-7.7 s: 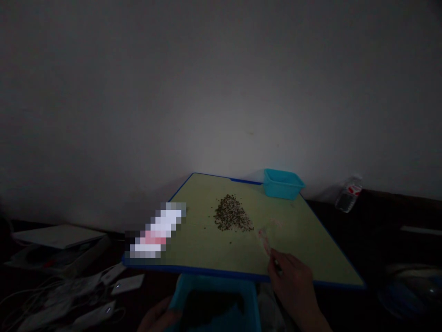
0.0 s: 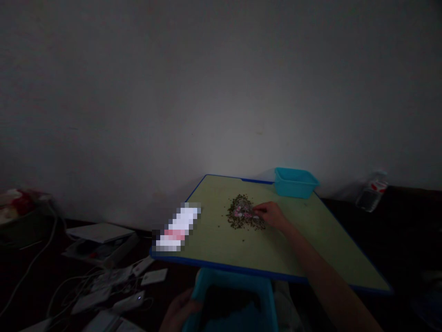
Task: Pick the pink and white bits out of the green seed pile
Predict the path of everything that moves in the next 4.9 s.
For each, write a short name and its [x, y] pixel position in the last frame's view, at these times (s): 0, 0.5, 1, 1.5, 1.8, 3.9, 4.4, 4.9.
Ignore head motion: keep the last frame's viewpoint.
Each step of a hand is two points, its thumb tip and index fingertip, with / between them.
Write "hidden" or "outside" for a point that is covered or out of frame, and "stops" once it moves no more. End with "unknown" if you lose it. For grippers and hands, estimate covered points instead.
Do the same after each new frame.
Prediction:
clear plastic scraper with pink and white pattern: [245, 213] [245, 216] [244, 221] [242, 225] [242, 226] [240, 228] stops
right hand: [257, 212]/[253, 210] [256, 216]/[252, 214] [255, 220]/[252, 218] [254, 224]/[251, 223] [254, 224]/[251, 224] [253, 230]/[249, 229] stops

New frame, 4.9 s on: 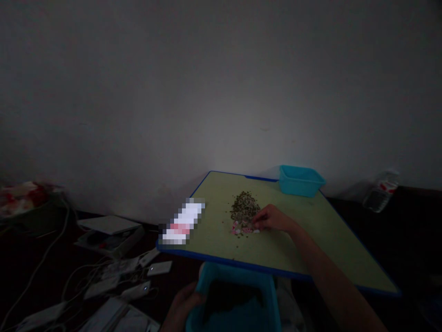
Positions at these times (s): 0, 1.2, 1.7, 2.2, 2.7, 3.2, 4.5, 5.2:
clear plastic scraper with pink and white pattern: [244, 226] [245, 228] [244, 227] [243, 228] [243, 228] [242, 231] [273, 228] [276, 228]
right hand: [257, 227]/[253, 225] [257, 228]/[255, 228] [257, 227]/[254, 227] [256, 228]/[253, 228] [255, 229]/[252, 227] [255, 230]/[252, 230] [288, 232]/[283, 230] [290, 231]/[285, 229]

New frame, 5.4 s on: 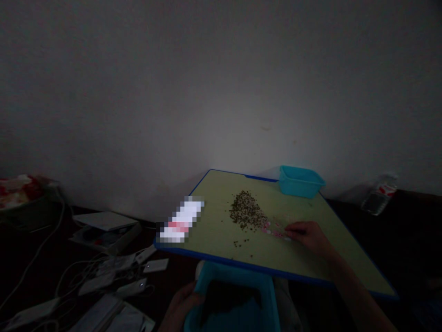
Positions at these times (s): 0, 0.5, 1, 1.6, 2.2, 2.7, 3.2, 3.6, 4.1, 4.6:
clear plastic scraper with pink and white pattern: [276, 229] [276, 229] [273, 229] [268, 227] [267, 231] [265, 235] [258, 237] [248, 241] [244, 252] [238, 241]
right hand: [290, 233]/[285, 231] [289, 233]/[285, 231] [287, 233]/[282, 231] [282, 230]/[278, 229] [281, 233]/[277, 231] [279, 237]/[275, 237] [273, 239]/[268, 239] [263, 242]/[259, 244] [260, 255]/[256, 255] [254, 249]/[246, 247]

